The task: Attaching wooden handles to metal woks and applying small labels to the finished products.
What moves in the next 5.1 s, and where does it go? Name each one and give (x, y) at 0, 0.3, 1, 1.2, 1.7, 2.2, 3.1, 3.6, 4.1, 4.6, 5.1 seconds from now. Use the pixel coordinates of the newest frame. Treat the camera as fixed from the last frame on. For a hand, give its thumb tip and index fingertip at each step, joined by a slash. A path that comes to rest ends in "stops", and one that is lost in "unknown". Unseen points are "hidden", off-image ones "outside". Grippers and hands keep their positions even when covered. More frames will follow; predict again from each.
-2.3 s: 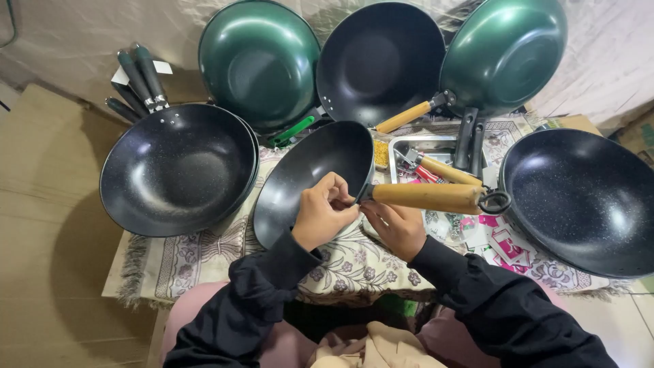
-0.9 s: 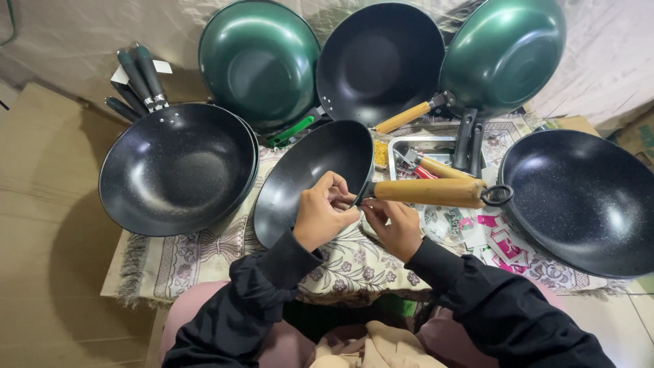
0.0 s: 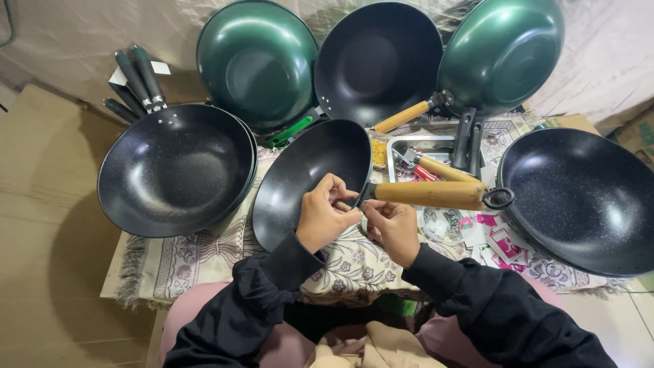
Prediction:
green and black wok with wooden handle: (312, 178) (311, 178) (313, 184) (317, 190) (319, 197) stops
left hand: (355, 214)/(342, 198) (355, 214)/(343, 199) (361, 219)/(349, 204) (369, 228)/(359, 214) (374, 242)/(371, 230) (376, 245)/(374, 234) (424, 226)/(424, 223) (429, 214)/(427, 216) stops
right hand: (363, 208)/(365, 207) (363, 207)/(365, 208) (402, 175)/(392, 176) (399, 188)/(390, 166) (409, 234)/(387, 208) (421, 250)/(407, 230) (434, 210)/(432, 207) (430, 218)/(434, 216) (430, 215)/(431, 214) (431, 212)/(434, 213) (432, 209)/(432, 211)

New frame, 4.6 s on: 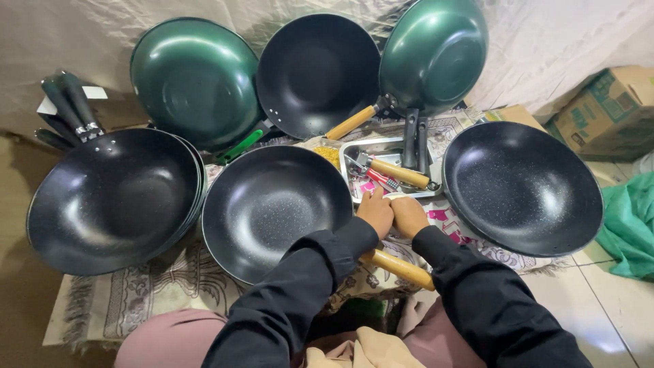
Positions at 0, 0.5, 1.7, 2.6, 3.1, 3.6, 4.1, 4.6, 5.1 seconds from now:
left hand: (393, 209)/(388, 218) (390, 210)/(388, 219) (336, 213)/(337, 213) (340, 234)/(339, 232) stops
right hand: (390, 212)/(393, 212) (391, 209)/(392, 210) (342, 218)/(341, 211) (354, 235)/(356, 231) (352, 243)/(350, 235) (352, 243)/(352, 235) (352, 244)/(352, 234) (353, 243)/(352, 236) (351, 243)/(349, 242)

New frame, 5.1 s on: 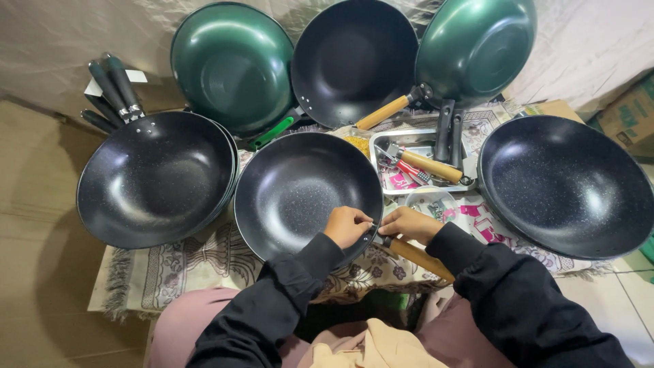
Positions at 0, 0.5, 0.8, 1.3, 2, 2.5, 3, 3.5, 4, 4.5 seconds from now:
right hand: (380, 231)/(377, 230) (380, 225)/(379, 226) (379, 243)/(370, 230) (377, 225)/(380, 228) (373, 224)/(376, 233) (379, 217)/(381, 225) (373, 227)/(376, 233) (380, 227)/(377, 229) stops

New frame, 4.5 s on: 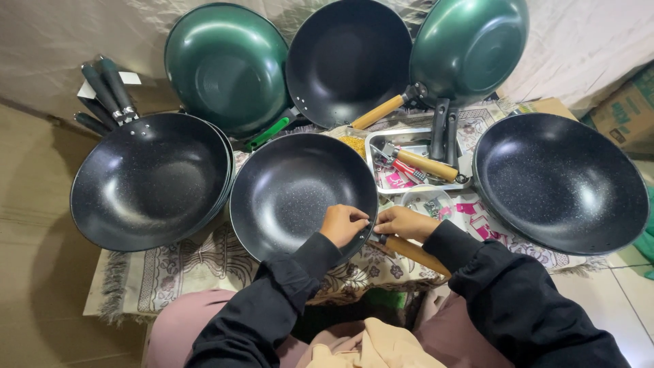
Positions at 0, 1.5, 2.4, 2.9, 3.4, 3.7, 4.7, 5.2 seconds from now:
green and black wok with wooden handle: (304, 199) (305, 198) (306, 197) (303, 190) (309, 165) (308, 165) (308, 168) (303, 169)
left hand: (366, 220)/(366, 217) (366, 224)/(365, 224) (369, 258)/(367, 219) (348, 232)/(358, 212) (324, 202)/(322, 174) (315, 202)/(313, 175) (323, 208)/(321, 178) (325, 209)/(322, 182)
right hand: (376, 227)/(375, 230) (376, 229)/(375, 232) (383, 227)/(376, 230) (379, 229)/(357, 224) (346, 193)/(344, 172) (327, 189)/(328, 176) (335, 189)/(333, 176) (329, 190)/(333, 179)

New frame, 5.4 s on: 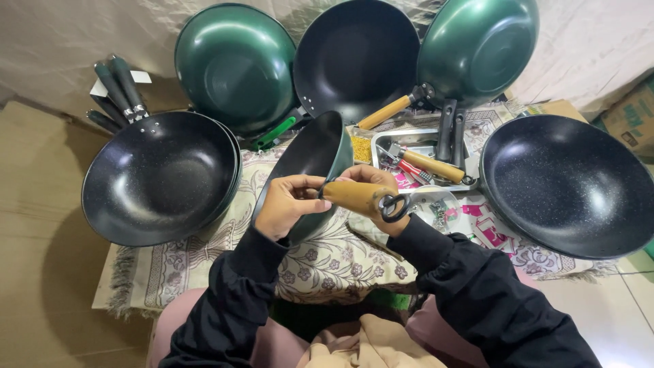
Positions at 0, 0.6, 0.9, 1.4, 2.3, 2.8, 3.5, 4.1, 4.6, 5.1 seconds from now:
left hand: (333, 207)/(330, 182) (334, 207)/(330, 182) (335, 207)/(331, 181) (335, 207)/(322, 167) (344, 209)/(342, 179) (325, 195)/(313, 163) stops
right hand: (338, 177)/(340, 176) (340, 176)/(341, 175) (341, 178)/(342, 176) (343, 182)/(343, 179) (413, 196)/(410, 190) (427, 213)/(421, 204) (423, 206)/(418, 204) stops

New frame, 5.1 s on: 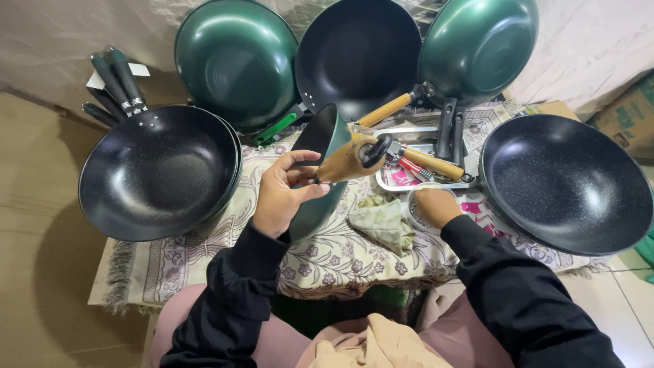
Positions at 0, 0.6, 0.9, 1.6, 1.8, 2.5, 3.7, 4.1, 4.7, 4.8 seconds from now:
left hand: (330, 189)/(316, 155) (333, 195)/(324, 158) (335, 195)/(325, 160) (337, 198)/(328, 164) (336, 198)/(329, 165) (337, 200)/(329, 166) stops
right hand: (421, 206)/(421, 203) (358, 175)/(375, 169) (357, 175)/(373, 172) (349, 186)/(352, 169) (346, 186)/(349, 173) (353, 187)/(353, 173) (365, 187)/(365, 180) (363, 188)/(373, 178) stops

